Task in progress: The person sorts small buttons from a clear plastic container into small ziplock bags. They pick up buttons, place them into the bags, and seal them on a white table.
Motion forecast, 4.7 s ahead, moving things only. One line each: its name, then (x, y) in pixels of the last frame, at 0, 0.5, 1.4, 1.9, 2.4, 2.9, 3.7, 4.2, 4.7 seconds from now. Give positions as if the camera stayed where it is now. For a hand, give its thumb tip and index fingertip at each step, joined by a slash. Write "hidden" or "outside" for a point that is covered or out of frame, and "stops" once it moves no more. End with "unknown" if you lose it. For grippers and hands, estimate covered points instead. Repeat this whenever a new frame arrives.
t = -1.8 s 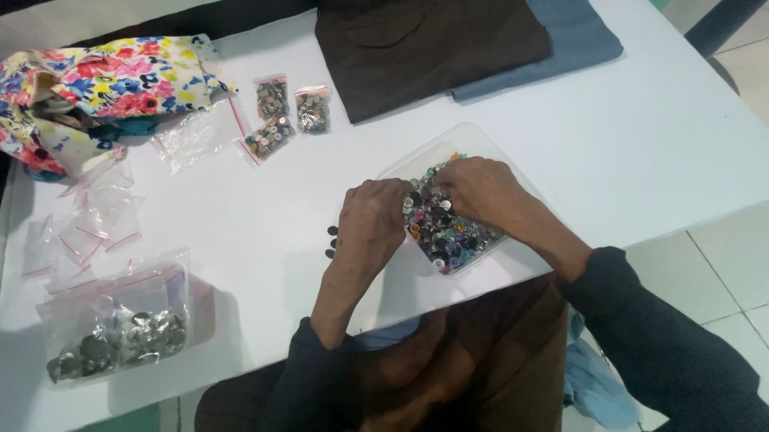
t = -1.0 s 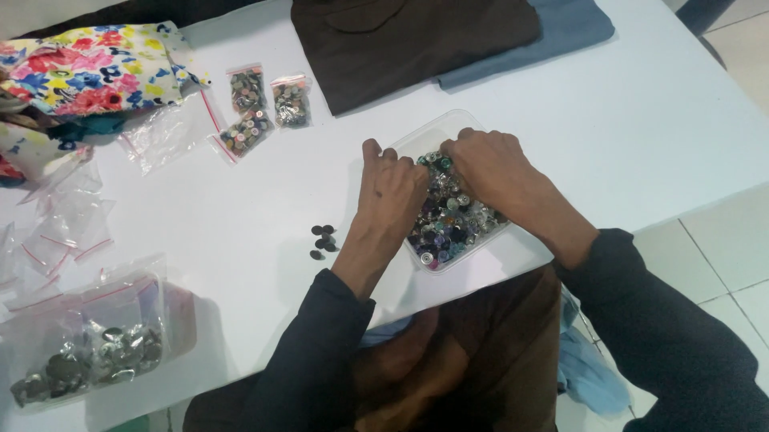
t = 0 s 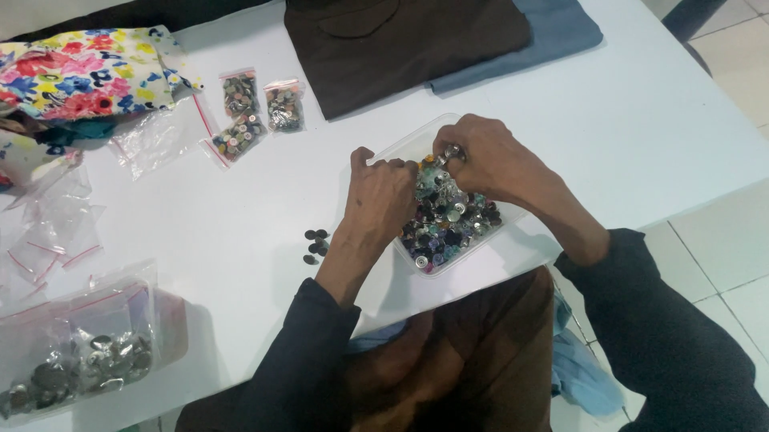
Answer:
left hand: (405, 184)/(407, 183) (408, 180)/(412, 176) (413, 173)/(414, 163) (414, 174)/(415, 164) (414, 175)/(415, 164) (419, 171)/(420, 161) (291, 273)/(281, 266) (298, 260)/(281, 240) (294, 261)/(272, 237)
right hand: (450, 160)/(439, 153) (440, 149)/(432, 137) (449, 177)/(437, 171) (451, 171)/(448, 172) (432, 166)/(430, 163) (437, 168)/(439, 158) (316, 267)/(310, 263) (315, 254)/(303, 250) (306, 252)/(306, 227)

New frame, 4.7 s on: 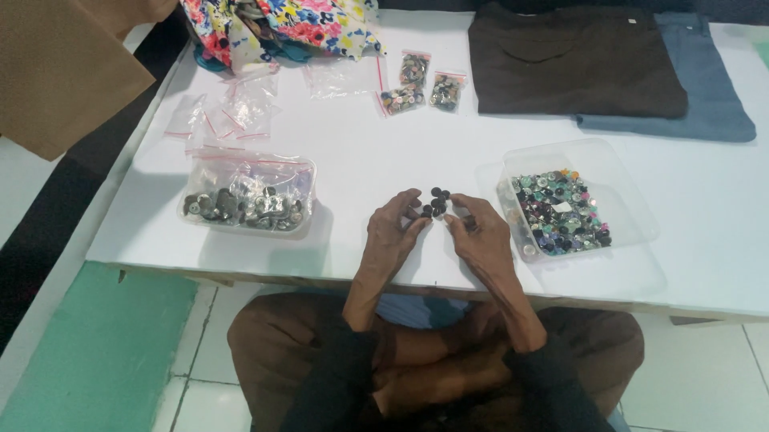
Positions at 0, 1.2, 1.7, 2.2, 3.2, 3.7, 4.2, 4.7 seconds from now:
small clear ziplock bag: hidden hidden hidden (270, 95) (293, 97) (392, 73) (478, 219) (470, 249)
left hand: (430, 219)/(421, 193) (386, 193)/(376, 175) (380, 131)/(337, 109) (384, 155)/(358, 140) (381, 168)/(360, 154) (388, 152)/(371, 125) (475, 197)/(484, 199) (475, 253)/(459, 261)
right hand: (447, 215)/(452, 196) (426, 198)/(441, 181) (337, 110)/(336, 108) (304, 110)/(278, 80) (316, 102)/(313, 101) (398, 93)/(386, 96) (495, 231)/(474, 250) (485, 258)/(465, 245)

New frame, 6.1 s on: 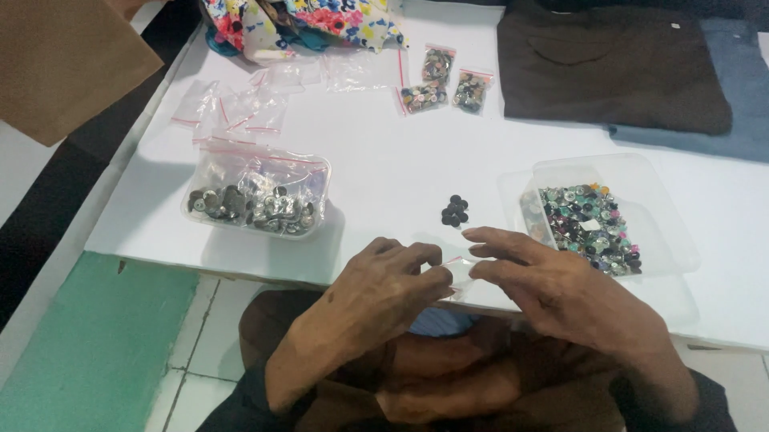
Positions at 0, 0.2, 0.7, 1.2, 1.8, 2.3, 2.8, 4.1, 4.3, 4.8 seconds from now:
small clear ziplock bag: (455, 276) (447, 264) (394, 221) (414, 216) (428, 213) (426, 221) (412, 211) (427, 208) (431, 211) (433, 217)
bunch of black buttons: (454, 211) (454, 211) (454, 211) (454, 211) (454, 211) (454, 211) (454, 211) (454, 211) (461, 207) (448, 197)
left hand: (446, 286)/(437, 281) (445, 273)/(440, 267) (388, 217)/(393, 208) (411, 218)/(410, 205) (425, 218)/(425, 206) (430, 218)/(425, 201) (410, 216)/(402, 199) (427, 209)/(413, 191) (430, 210)/(419, 196) (436, 216)/(423, 195)
right hand: (500, 283)/(471, 274) (476, 274)/(460, 258) (481, 210)/(472, 202) (467, 217)/(461, 210) (484, 211)/(483, 202) (443, 205)/(425, 195) (456, 206)/(443, 195) (480, 194)/(470, 184) (467, 208)/(458, 201) (457, 196)/(447, 191)

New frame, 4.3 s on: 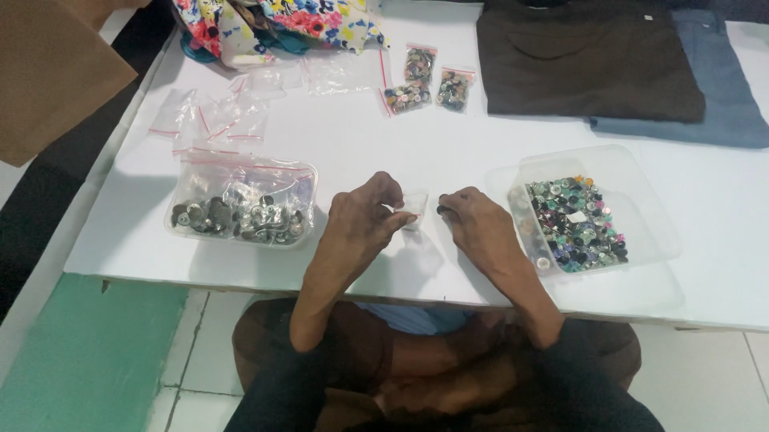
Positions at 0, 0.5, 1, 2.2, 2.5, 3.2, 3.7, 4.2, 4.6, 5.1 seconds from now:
small clear ziplock bag: (412, 217) (411, 224) (400, 219) (419, 217) (415, 202) (406, 218) (406, 226) (396, 233) (286, 241) (175, 170)
bunch of black buttons: (443, 210) (428, 203) (405, 233) (421, 224) (414, 217) (410, 225) (412, 233) (408, 237) (316, 255) hidden
left hand: (411, 216)/(400, 203) (417, 221)/(403, 202) (411, 212)/(392, 192) (427, 211)/(408, 185) (428, 199)/(409, 177) (415, 189)/(403, 190) (412, 193)/(404, 200) (405, 191)/(400, 199) (311, 189)/(300, 175) (220, 182)/(207, 168)
right hand: (449, 210)/(440, 204) (437, 201)/(427, 197) (455, 197)/(444, 187) (424, 202)/(408, 187) (421, 217)/(428, 164) (415, 194)/(408, 191) (422, 193)/(414, 196) (420, 195)/(416, 200) (327, 188)/(326, 197) (225, 158)/(240, 136)

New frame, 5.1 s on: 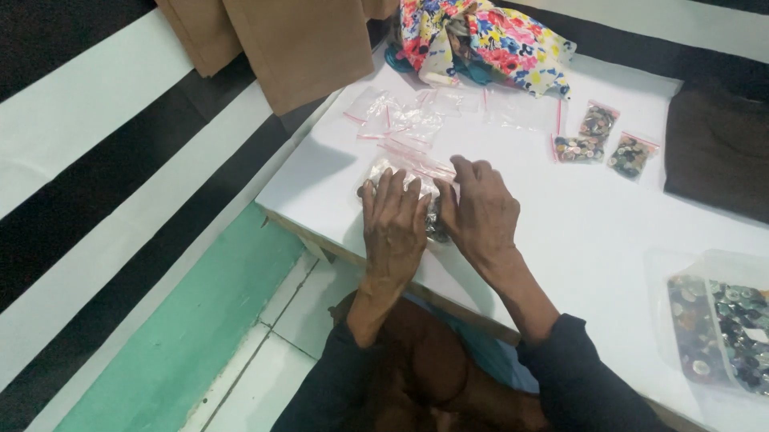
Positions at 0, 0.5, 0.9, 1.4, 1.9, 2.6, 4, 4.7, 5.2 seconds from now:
small clear ziplock bag: (418, 180) (410, 174) (415, 169) (429, 171) (442, 172) (513, 205) hidden hidden hidden
left hand: (430, 197)/(420, 181) (432, 206)/(429, 198) (432, 202)/(428, 186) (435, 202)/(432, 187) (443, 206)/(440, 190) (594, 289)/(603, 271) (698, 295)/(689, 296) (697, 299)/(712, 286) (683, 294)/(706, 282)
right hand: (441, 177)/(457, 162) (434, 192)/(417, 169) (431, 180)/(420, 159) (432, 185)/(424, 159) (443, 184)/(432, 163) (572, 207)/(572, 192) (731, 309)/(726, 291) (727, 313)/(714, 308) (754, 299)/(738, 295)

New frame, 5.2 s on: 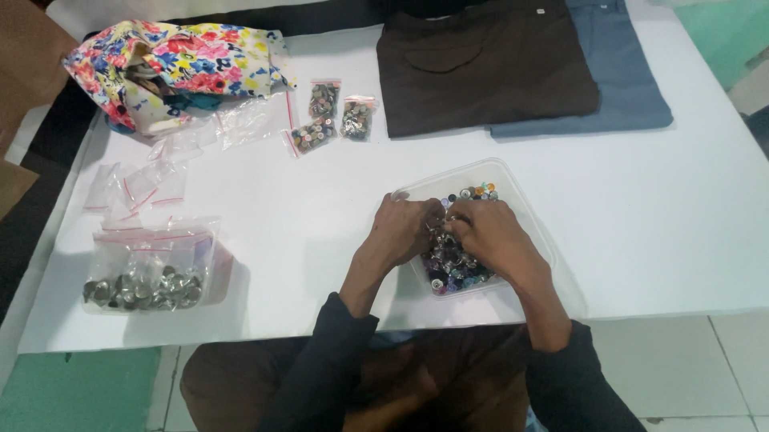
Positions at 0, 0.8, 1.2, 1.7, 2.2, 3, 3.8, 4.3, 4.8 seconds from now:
handful of dark metallic buttons: hidden hidden hidden hidden hidden hidden (484, 207) (477, 207) (456, 208)
left hand: (422, 233)/(436, 212) (425, 228)/(434, 211) (428, 225)/(442, 216) (447, 212)/(461, 207) (460, 211)/(469, 208) (460, 215)/(467, 211) (477, 210)/(485, 198) (468, 206)/(480, 195) (450, 215)/(451, 200)
right hand: (451, 219)/(449, 217) (441, 233)/(442, 240) (448, 237)/(444, 240) (464, 235)/(454, 234) (493, 212)/(486, 206) (485, 221)/(477, 215) (487, 212)/(480, 197) (484, 212)/(472, 201) (461, 202)/(454, 194)

